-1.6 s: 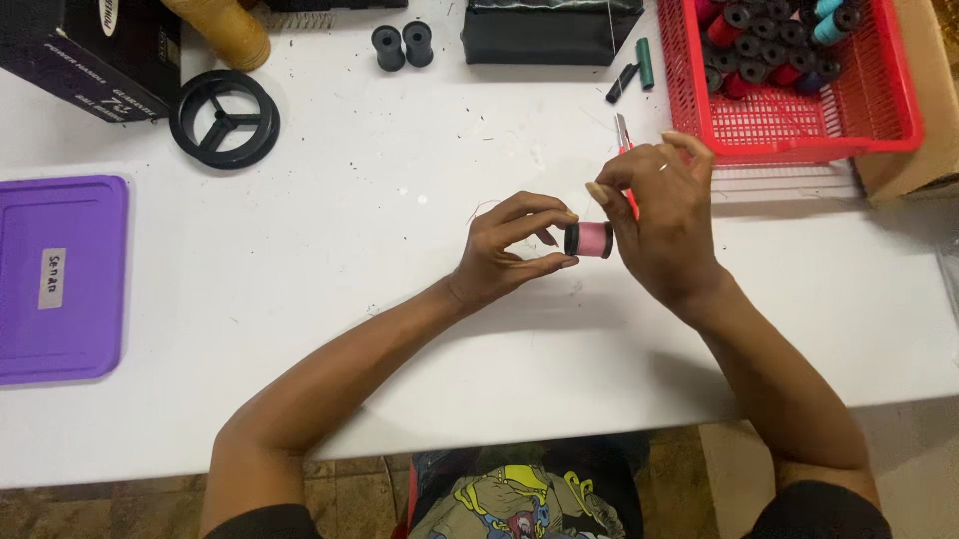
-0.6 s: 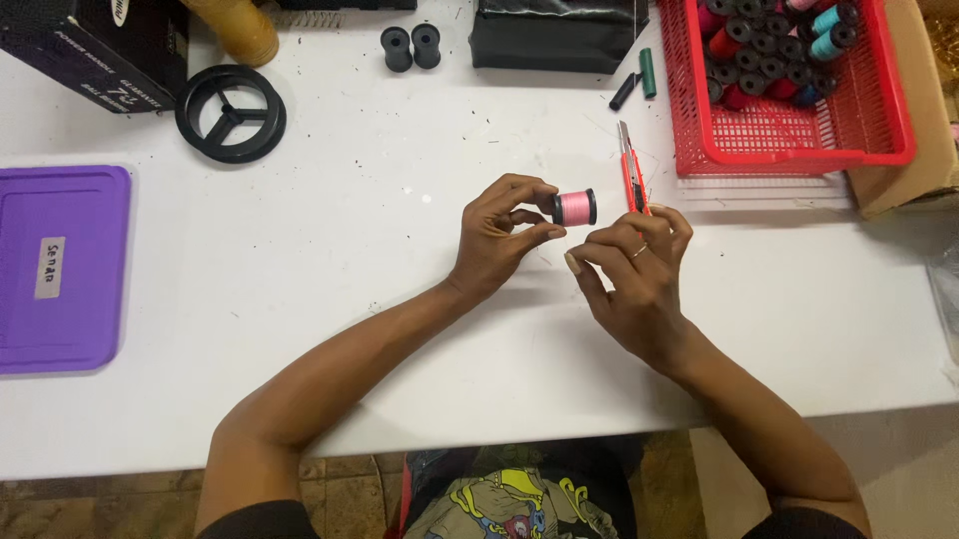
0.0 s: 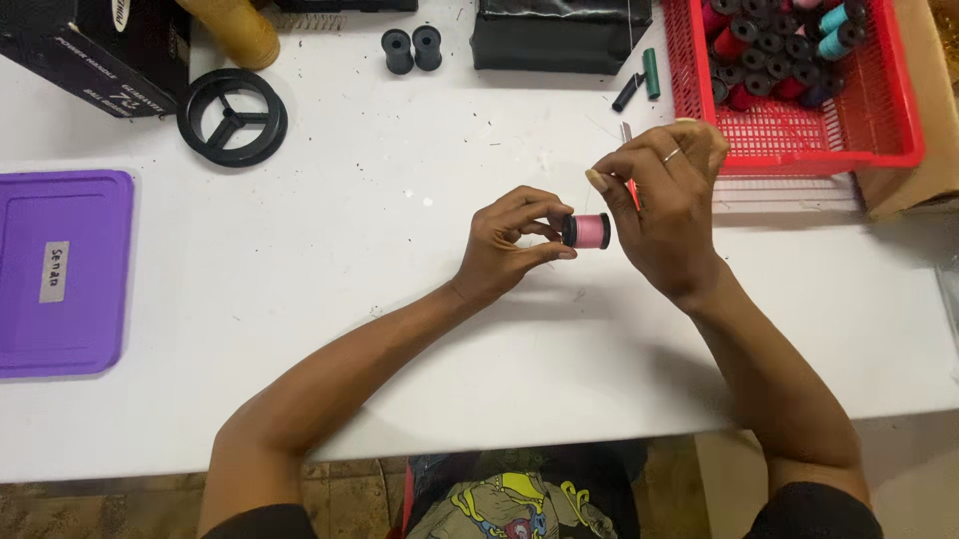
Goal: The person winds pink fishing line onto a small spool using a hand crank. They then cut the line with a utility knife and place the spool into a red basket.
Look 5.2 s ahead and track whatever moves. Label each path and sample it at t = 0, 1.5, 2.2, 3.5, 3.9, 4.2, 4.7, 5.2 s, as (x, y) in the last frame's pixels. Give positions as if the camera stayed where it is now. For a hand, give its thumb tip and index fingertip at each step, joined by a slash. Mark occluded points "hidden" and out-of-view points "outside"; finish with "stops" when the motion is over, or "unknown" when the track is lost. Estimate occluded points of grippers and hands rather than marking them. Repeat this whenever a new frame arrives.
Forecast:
small black spool of pink line: (587, 231) (575, 205) (582, 231) (587, 237) (589, 238) (586, 234) (590, 242) (583, 228)
left hand: (574, 250)/(571, 208) (566, 222)/(558, 191) (575, 248)/(571, 204) (576, 249)/(584, 231) (578, 258)/(570, 203) (576, 255)/(576, 213) (579, 260)/(579, 218) (567, 244)/(572, 203)
right hand: (594, 165)/(600, 174) (582, 188)/(586, 193) (571, 197)/(567, 199) (596, 228)/(596, 229) (594, 240)/(597, 239) (602, 240)/(603, 240) (603, 211)/(612, 209) (572, 190)/(576, 194)

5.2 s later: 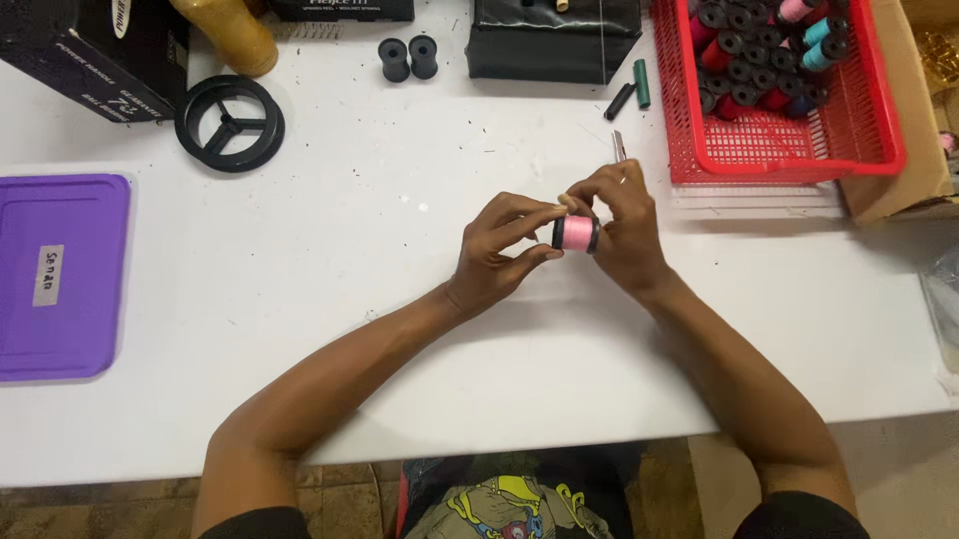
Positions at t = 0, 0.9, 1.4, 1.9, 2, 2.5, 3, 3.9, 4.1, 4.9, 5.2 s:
small black spool of pink line: (575, 234) (578, 232) (581, 250) (589, 262) (584, 256) (559, 214) (575, 247) (576, 261) (576, 257) (571, 240) (576, 238)
left hand: (560, 249)/(564, 209) (562, 250)/(567, 215) (570, 264)/(575, 232) (574, 275)/(582, 241) (570, 268)/(576, 234) (553, 234)/(546, 195) (570, 261)/(573, 224) (566, 288)/(560, 224) (559, 270)/(557, 233) (564, 254)/(562, 216) (569, 257)/(564, 218)
right hand: (564, 197)/(569, 201) (570, 257)/(571, 264) (612, 226)/(612, 254) (594, 185)/(600, 185) (578, 200)/(581, 203) (555, 248)/(556, 250) (581, 233)/(588, 237) (571, 279)/(593, 243) (567, 273)/(592, 245) (573, 256)/(591, 226) (580, 251)/(598, 221)

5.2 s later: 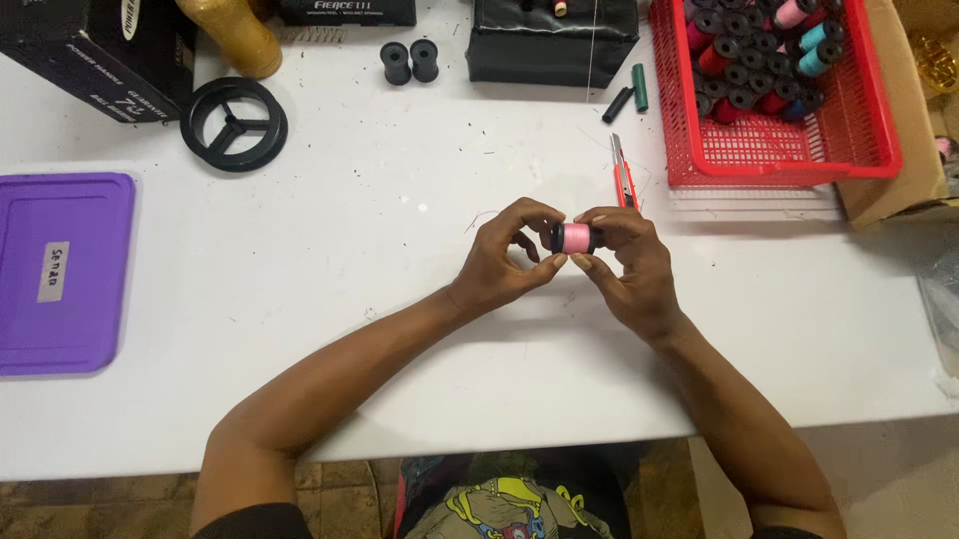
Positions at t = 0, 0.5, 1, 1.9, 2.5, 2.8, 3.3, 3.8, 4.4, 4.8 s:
left hand: (567, 257)/(562, 218) (564, 252)/(564, 213) (565, 255)/(567, 216) (570, 256)/(571, 222) (570, 254)/(569, 241) (569, 256)/(566, 246) (567, 251)/(562, 244) stops
right hand: (578, 251)/(596, 221) (591, 255)/(607, 220) (619, 193)/(609, 171) (590, 262)/(606, 233) (590, 254)/(606, 227) (589, 256)/(608, 224) (586, 247)/(602, 218) (589, 244)/(597, 214) (588, 243)/(599, 218) (594, 244)/(602, 221)

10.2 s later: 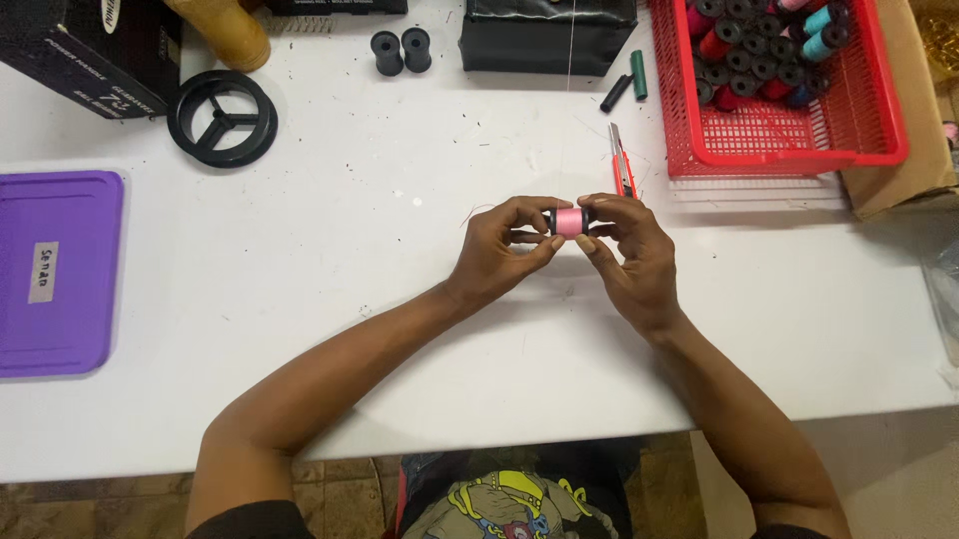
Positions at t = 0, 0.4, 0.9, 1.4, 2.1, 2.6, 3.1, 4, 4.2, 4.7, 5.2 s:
left hand: (563, 241)/(542, 235) (564, 237)/(541, 223) (561, 233)/(544, 198) (563, 236)/(555, 201) stops

